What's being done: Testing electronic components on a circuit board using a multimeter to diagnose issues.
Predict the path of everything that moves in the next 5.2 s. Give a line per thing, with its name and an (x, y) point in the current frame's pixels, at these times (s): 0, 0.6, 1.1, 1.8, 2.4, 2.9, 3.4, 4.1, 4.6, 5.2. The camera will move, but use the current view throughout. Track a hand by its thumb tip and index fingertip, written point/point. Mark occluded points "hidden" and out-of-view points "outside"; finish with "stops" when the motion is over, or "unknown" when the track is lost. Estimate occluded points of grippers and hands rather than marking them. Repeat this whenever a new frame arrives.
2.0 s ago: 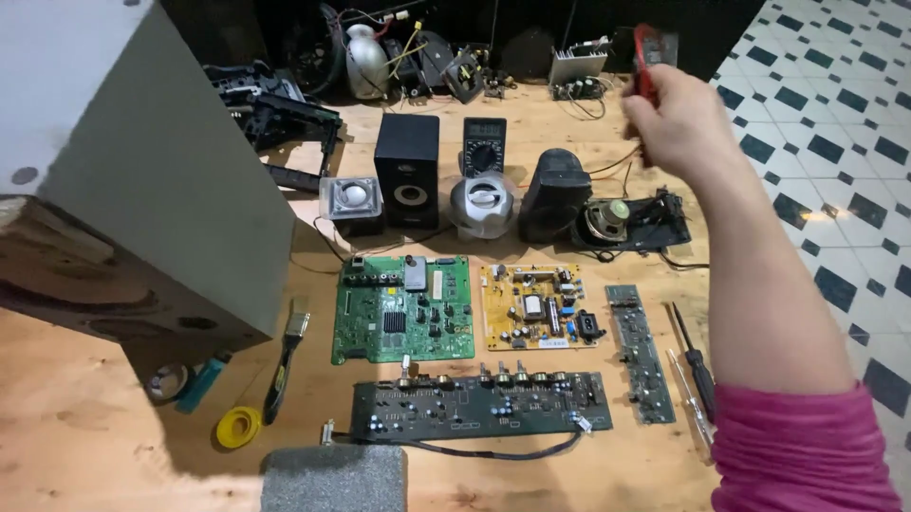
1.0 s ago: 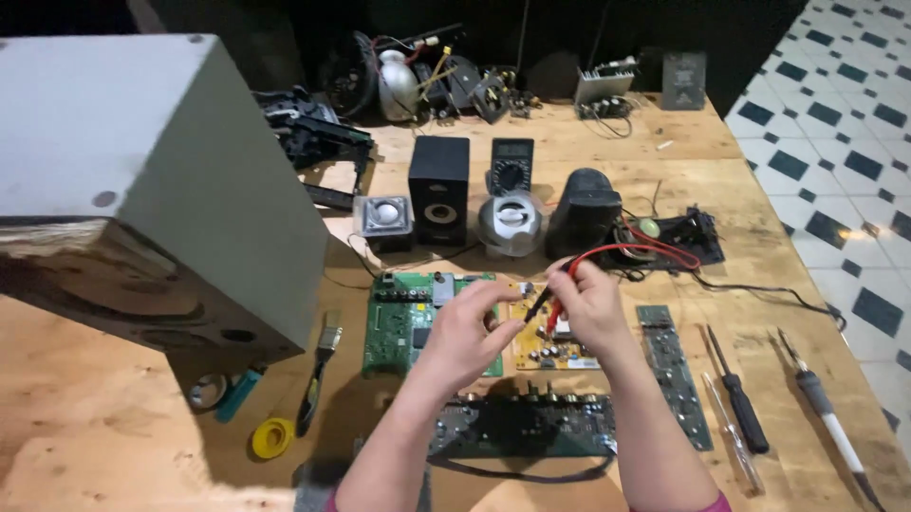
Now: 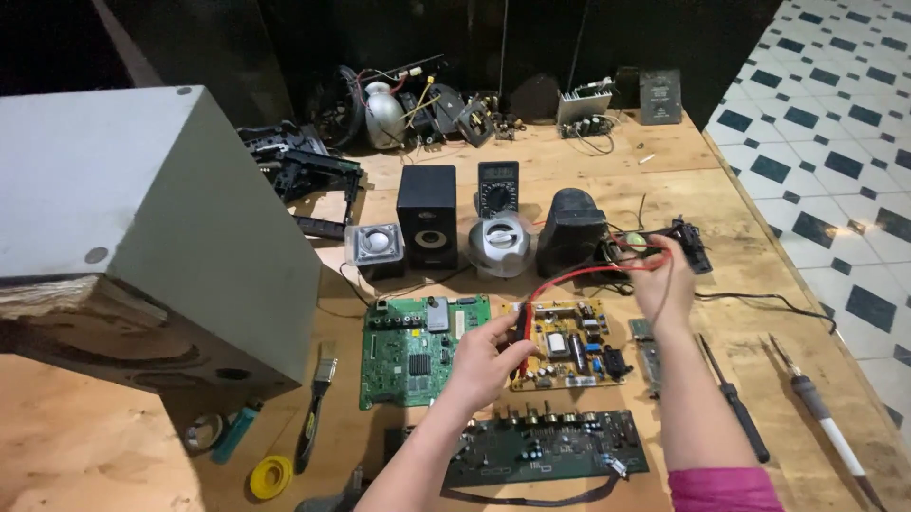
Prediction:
red multimeter probe with lead: (527, 341) (513, 318) (408, 282) (414, 329) (450, 310) (505, 298) (499, 312) (495, 314) (495, 317) (503, 312)
black multimeter probe with lead: (518, 326) (506, 317) (399, 294) (398, 340) (438, 313) (426, 297) (430, 299) (443, 304) (441, 303) (437, 300)
left hand: (524, 344)/(517, 313) (514, 336)/(513, 304) (405, 310)/(404, 285) (406, 359)/(406, 357) (436, 333)/(430, 334) (444, 300)/(444, 298) (448, 304)/(441, 310) (457, 311)/(456, 306) (451, 301)/(441, 322) (449, 302)/(436, 322)
right hand: (626, 258)/(650, 243) (631, 160)/(613, 158) (531, 172)/(531, 178) (500, 277)/(487, 272) (442, 324)/(433, 317) (485, 299)/(486, 301) (483, 314)/(484, 317) (481, 319)/(481, 321) (481, 320)/(480, 323) (489, 314)/(486, 316)

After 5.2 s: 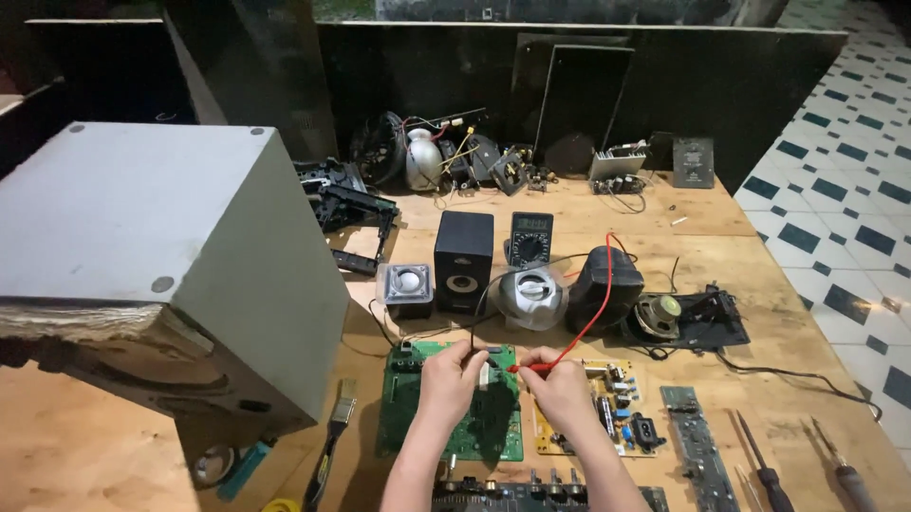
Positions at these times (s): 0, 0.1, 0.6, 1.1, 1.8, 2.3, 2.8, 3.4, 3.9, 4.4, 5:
left hand: (483, 352)/(468, 372) (484, 353)/(476, 366) (488, 357)/(475, 369) (486, 356)/(471, 371) (479, 356)/(482, 355) (485, 358)/(484, 365) (488, 359)/(485, 367) (483, 358)/(483, 363) (484, 357)/(483, 359) stops

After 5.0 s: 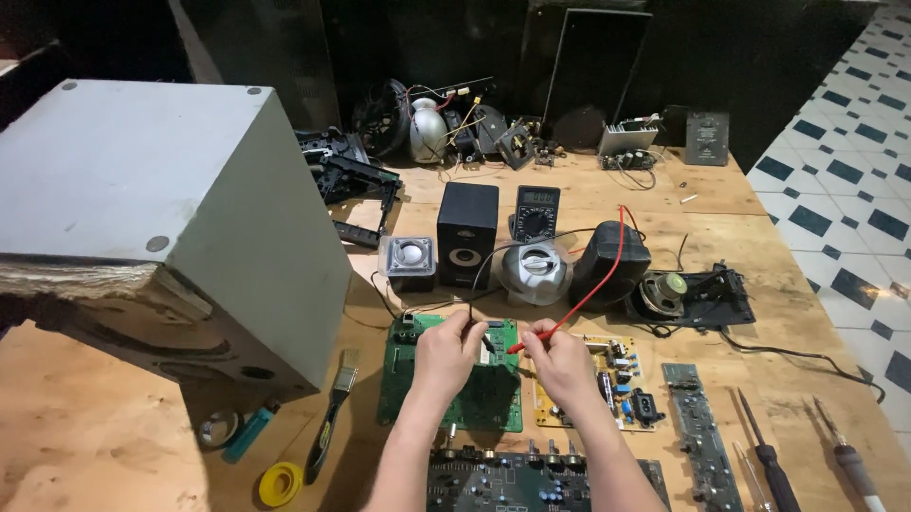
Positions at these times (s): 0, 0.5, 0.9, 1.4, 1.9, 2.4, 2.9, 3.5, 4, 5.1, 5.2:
red multimeter probe with lead: (534, 340) (528, 344) (527, 346) (534, 343) (534, 343) (536, 334) (532, 338) (528, 338) (519, 339) stops
black multimeter probe with lead: (478, 333) (474, 324) (473, 321) (480, 325) (480, 324) (475, 319) (479, 322) (469, 321) (442, 309) (457, 316) (452, 311)
left hand: (482, 326)/(478, 331) (484, 327)/(480, 333) (484, 327)/(473, 337) (492, 331)/(484, 341) (493, 332)/(484, 339) (487, 326)/(482, 331) (490, 329)/(483, 338) (481, 322)/(476, 325) (450, 316)/(445, 310) (467, 324)/(456, 332) (464, 318)/(452, 326)
right hand: (527, 336)/(525, 341) (513, 350)/(514, 344) (513, 352)/(512, 347) (519, 351)/(517, 347) (520, 349)/(519, 345) (526, 337)/(518, 331) (525, 338)/(515, 334) (522, 340)/(513, 335) (518, 342)/(506, 340) (511, 350)/(505, 348) (513, 342)/(510, 341)

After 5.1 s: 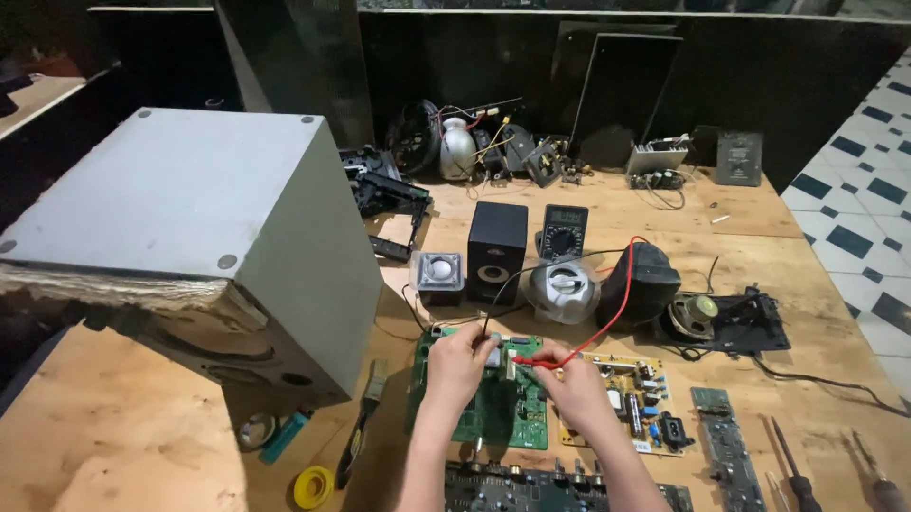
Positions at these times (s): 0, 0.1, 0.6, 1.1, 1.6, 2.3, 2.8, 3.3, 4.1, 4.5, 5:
red multimeter probe with lead: (538, 364) (543, 360) (514, 336) (503, 337) (490, 320) (529, 335) (523, 341) (503, 354) (497, 342) (496, 326) (487, 325)
black multimeter probe with lead: (484, 331) (480, 326) (456, 316) (456, 316) (457, 315) (474, 324) (487, 329) (450, 318) (465, 321) (449, 312) (439, 307)
left hand: (494, 339)/(483, 347) (492, 334)/(480, 342) (464, 321)/(460, 326) (463, 319)/(461, 323) (463, 323)/(462, 324) (485, 326)/(483, 329) (494, 332)/(492, 334) (458, 324)/(458, 316) (470, 326)/(467, 321) (453, 320)/(454, 309) (443, 319)/(439, 307)
right hand: (537, 367)/(530, 364) (540, 359)/(537, 358) (499, 335)/(500, 338) (489, 340)/(492, 342) (484, 333)/(481, 333) (513, 339)/(510, 342) (509, 346)/(507, 342) (492, 356)/(491, 356) (489, 348)/(488, 349) (487, 326)/(488, 336) (479, 323)/(480, 334)

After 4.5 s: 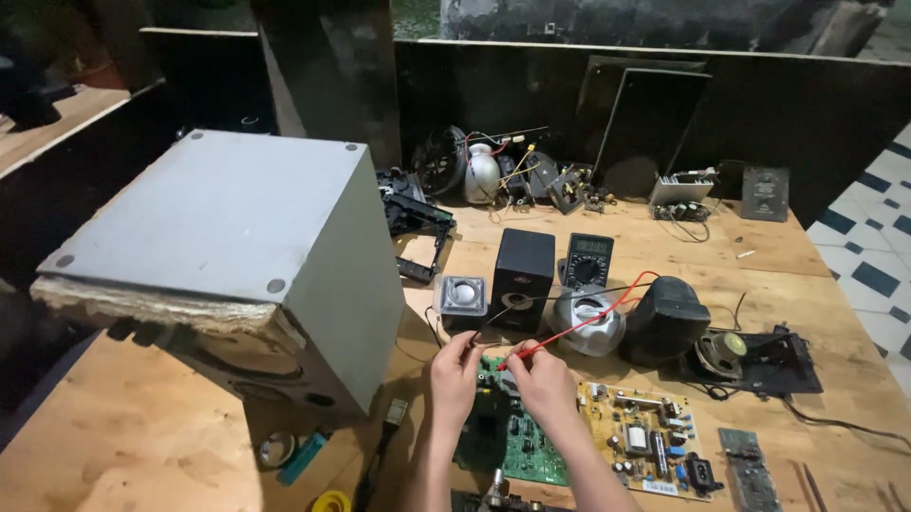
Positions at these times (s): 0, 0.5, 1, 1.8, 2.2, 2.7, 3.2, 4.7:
red multimeter probe with lead: (521, 356) (512, 354) (509, 349) (496, 349) (494, 353) (485, 341) (488, 343) (500, 390)
black multimeter probe with lead: (474, 338) (464, 334) (457, 334) (457, 334) (460, 336) (445, 332) (444, 332) (453, 357)
left hand: (478, 347)/(479, 336) (468, 345)/(464, 333) (461, 345)/(458, 331) (460, 342)/(457, 331) (464, 344)/(461, 333) (451, 339)/(447, 330) (450, 339)/(446, 328) (464, 372)/(451, 375)
right hand: (512, 355)/(513, 365) (504, 351)/(504, 363) (498, 350)/(495, 359) (487, 353)/(484, 357) (484, 356)/(483, 358) (471, 349)/(472, 356) (475, 350)/(474, 358) (486, 393)/(479, 389)

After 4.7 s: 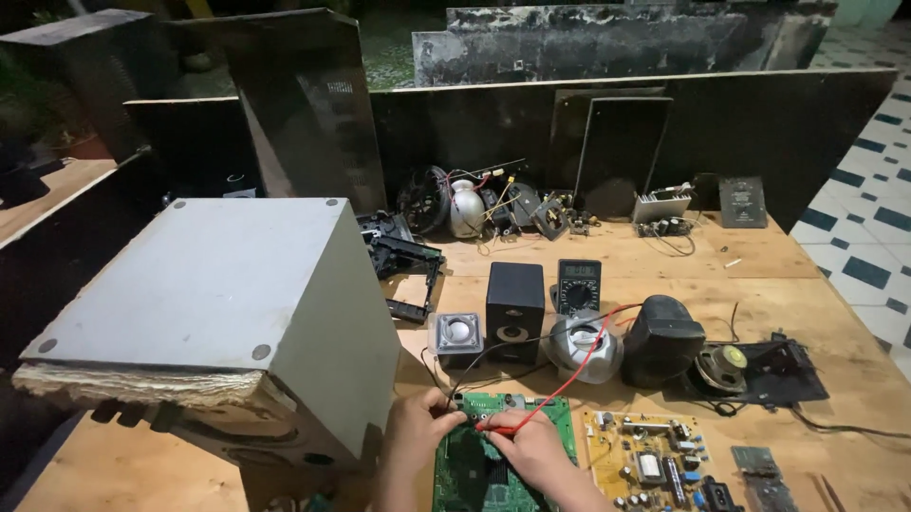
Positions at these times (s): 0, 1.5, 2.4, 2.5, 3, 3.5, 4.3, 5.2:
left hand: (462, 415)/(450, 419) (468, 411)/(451, 415) (474, 414)/(459, 417) (476, 415)/(456, 419) (483, 415)/(462, 420) (461, 414)/(438, 420) (456, 411)/(436, 417) (463, 412)/(444, 417)
right hand: (487, 434)/(479, 431) (501, 426)/(495, 427) (500, 431)/(497, 430) (501, 430)/(498, 431) (503, 429)/(501, 432) (481, 441)/(477, 439) (473, 446)/(468, 443) (481, 447)/(477, 446)

